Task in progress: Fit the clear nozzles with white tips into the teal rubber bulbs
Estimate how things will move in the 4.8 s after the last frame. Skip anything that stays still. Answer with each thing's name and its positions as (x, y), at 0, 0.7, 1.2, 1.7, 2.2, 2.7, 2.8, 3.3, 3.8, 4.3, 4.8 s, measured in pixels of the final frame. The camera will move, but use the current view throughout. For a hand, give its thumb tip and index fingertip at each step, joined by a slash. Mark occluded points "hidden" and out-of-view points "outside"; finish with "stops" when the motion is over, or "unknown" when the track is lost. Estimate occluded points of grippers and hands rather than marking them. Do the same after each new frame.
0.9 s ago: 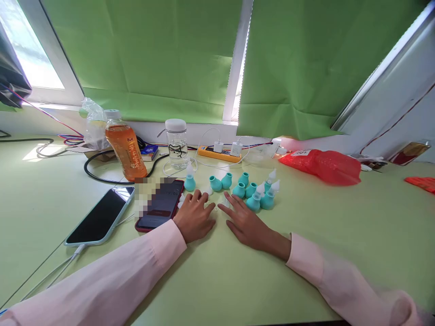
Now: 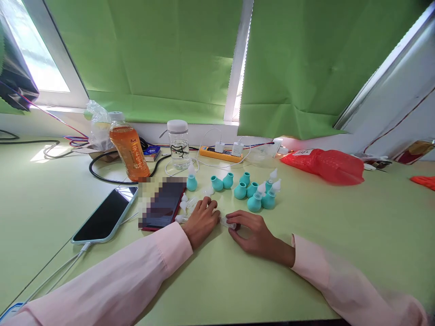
teal rubber bulb: (217, 184) (217, 184) (217, 184) (217, 184) (217, 184) (217, 184) (217, 184) (217, 184) (220, 186) (222, 222) (222, 229)
clear plastic nozzle: (231, 225) (229, 227) (228, 226) (228, 228) (229, 225) (225, 229) (227, 226) (232, 216) (235, 219) (238, 222) (240, 228)
left hand: (219, 216)/(219, 215) (225, 222)/(227, 223) (221, 229)/(227, 221) (222, 232)/(226, 225) (223, 225)/(225, 221) (226, 230)/(223, 233) (225, 223)/(223, 228) (217, 188)/(219, 172) (223, 188)/(227, 175) (227, 233)/(231, 214) (229, 238)/(234, 223)
right hand: (232, 229)/(226, 226) (231, 232)/(225, 227) (229, 232)/(227, 224) (227, 233)/(226, 228) (229, 232)/(231, 224) (230, 236)/(225, 226) (230, 235)/(226, 226) (233, 222)/(227, 214) (235, 224)/(231, 214) (237, 227)/(241, 221) (242, 235)/(242, 227)

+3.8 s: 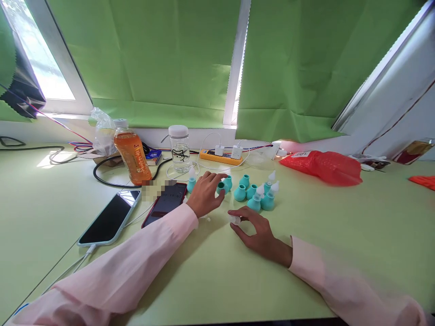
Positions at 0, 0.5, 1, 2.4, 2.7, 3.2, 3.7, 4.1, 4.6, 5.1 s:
teal rubber bulb: (220, 188) (223, 223) (223, 230) (220, 238) (222, 239) (233, 232) (249, 232) (252, 228) (248, 237) (249, 236)
clear plastic nozzle: (235, 220) (238, 223) (240, 229) (235, 236) (236, 236) (245, 213) (243, 213) (232, 222) (229, 233) (231, 233)
white pointed tip: hidden hidden hidden hidden hidden hidden hidden (219, 221) (220, 230) (220, 231)
left hand: (223, 190)/(227, 178) (228, 234)/(232, 216) (230, 238)/(234, 224) (234, 244)/(230, 233) (235, 245)/(231, 233) (235, 248)/(234, 217) (201, 214)/(201, 215) (222, 227)/(224, 219) (222, 238)/(222, 233) (225, 239)/(227, 233)
right hand: (235, 225)/(231, 215) (237, 227)/(241, 221) (242, 235)/(242, 227) (234, 238)/(232, 235) (234, 237)/(233, 238) (242, 220)/(238, 218) (244, 219)/(245, 218) (238, 231)/(236, 222) (234, 241)/(229, 229) (233, 241)/(228, 231)

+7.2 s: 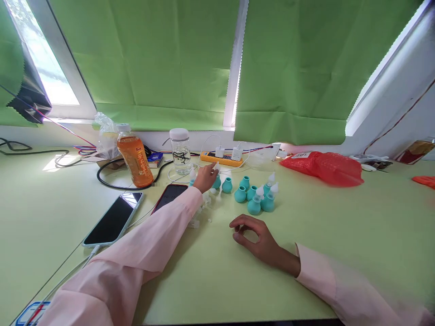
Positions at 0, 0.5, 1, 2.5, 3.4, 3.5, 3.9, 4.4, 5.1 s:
left hand: (217, 170)/(218, 165) (201, 217)/(199, 209) (206, 220)/(211, 214) (220, 239)/(225, 239) stops
right hand: (235, 235)/(232, 230) (226, 243)/(217, 227) (216, 232)/(208, 231) (226, 231)/(226, 228) (225, 233)/(225, 228) (224, 233)/(225, 227) (224, 232)/(224, 228) (224, 234)/(224, 230) (229, 235)/(223, 238)

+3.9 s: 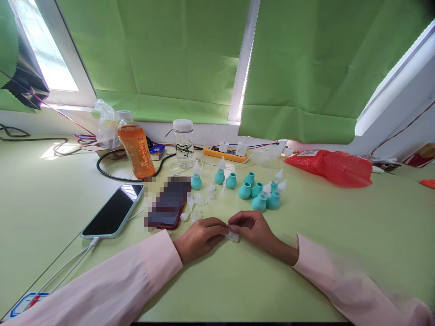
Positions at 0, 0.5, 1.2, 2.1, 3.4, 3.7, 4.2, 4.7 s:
clear plastic nozzle: (232, 235) (232, 237) (230, 235) (229, 234) (230, 230) (231, 226) (233, 226) (234, 223)
left hand: (225, 236)/(232, 235) (225, 236)/(231, 234) (224, 236)/(230, 234) (224, 236)/(230, 235) (216, 223)/(223, 221) (195, 199)/(198, 197) (202, 212)/(201, 208) (232, 182)/(239, 172)
right hand: (229, 228)/(228, 224) (229, 231)/(228, 226) (234, 232)/(228, 235) (233, 233)/(228, 236) (229, 235)/(226, 229) (231, 233)/(229, 226) stops

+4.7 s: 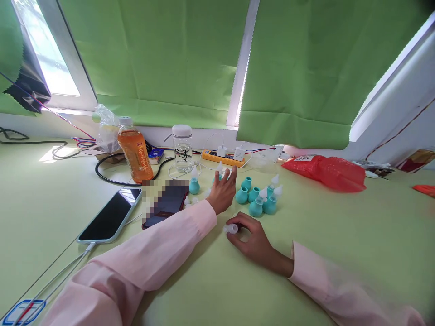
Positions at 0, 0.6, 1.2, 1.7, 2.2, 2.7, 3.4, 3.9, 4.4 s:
teal rubber bulb: (230, 180) (225, 204) (214, 231) (215, 236) (211, 229) (211, 234) (214, 241) (216, 239) (202, 217)
clear plastic nozzle: (231, 228) (237, 228) (233, 226) (233, 238) (230, 228) (229, 233) (229, 237) (230, 236) (216, 211)
left hand: (230, 187)/(237, 177) (228, 209)/(230, 199) (221, 234)/(227, 222) (231, 245)/(230, 231) (227, 236)/(226, 226) (227, 241)/(226, 230) (228, 243)/(231, 235) (229, 243)/(231, 234) (215, 218)/(213, 211)
right hand: (231, 234)/(229, 230) (233, 232)/(234, 228) (230, 229)/(225, 219) (229, 242)/(230, 245) (233, 235)/(232, 230) (232, 234)/(235, 247) (230, 234)/(233, 246) (231, 232)/(231, 245) (237, 212)/(236, 213)

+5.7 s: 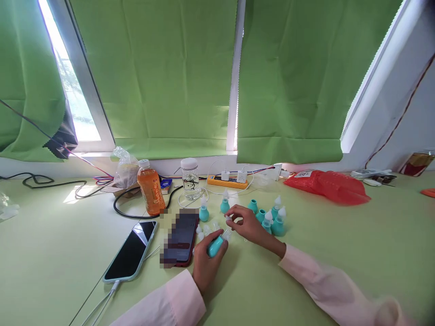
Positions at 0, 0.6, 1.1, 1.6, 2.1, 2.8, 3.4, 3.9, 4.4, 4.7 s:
teal rubber bulb: (215, 245) (226, 261) (228, 261) (230, 263) (229, 261) (231, 264) (234, 260) (236, 221) stops
clear plastic nozzle: (226, 235) (240, 254) (241, 253) (241, 253) (240, 256) (244, 260) (242, 253) (235, 210) stops
white pointed tip: (228, 218) (250, 247) (249, 246) (247, 248) (246, 251) (248, 255) (249, 247) (235, 202) stops
left hand: (226, 242)/(223, 231) (239, 260)/(238, 247) (241, 261)/(241, 249) (240, 260)/(241, 249) (238, 260)/(242, 253) (240, 267)/(246, 258) (243, 263)/(244, 250) (239, 218)/(236, 213) (221, 223)/(224, 212) (221, 234)/(226, 229)
right hand: (226, 221)/(224, 218) (251, 249)/(248, 242) (252, 247)/(251, 242) (250, 245)/(252, 248) (249, 246)/(256, 252) (251, 252)/(261, 257) (252, 253)/(251, 249) (249, 258)/(243, 258) (247, 259)/(239, 252) (243, 261)/(234, 252)

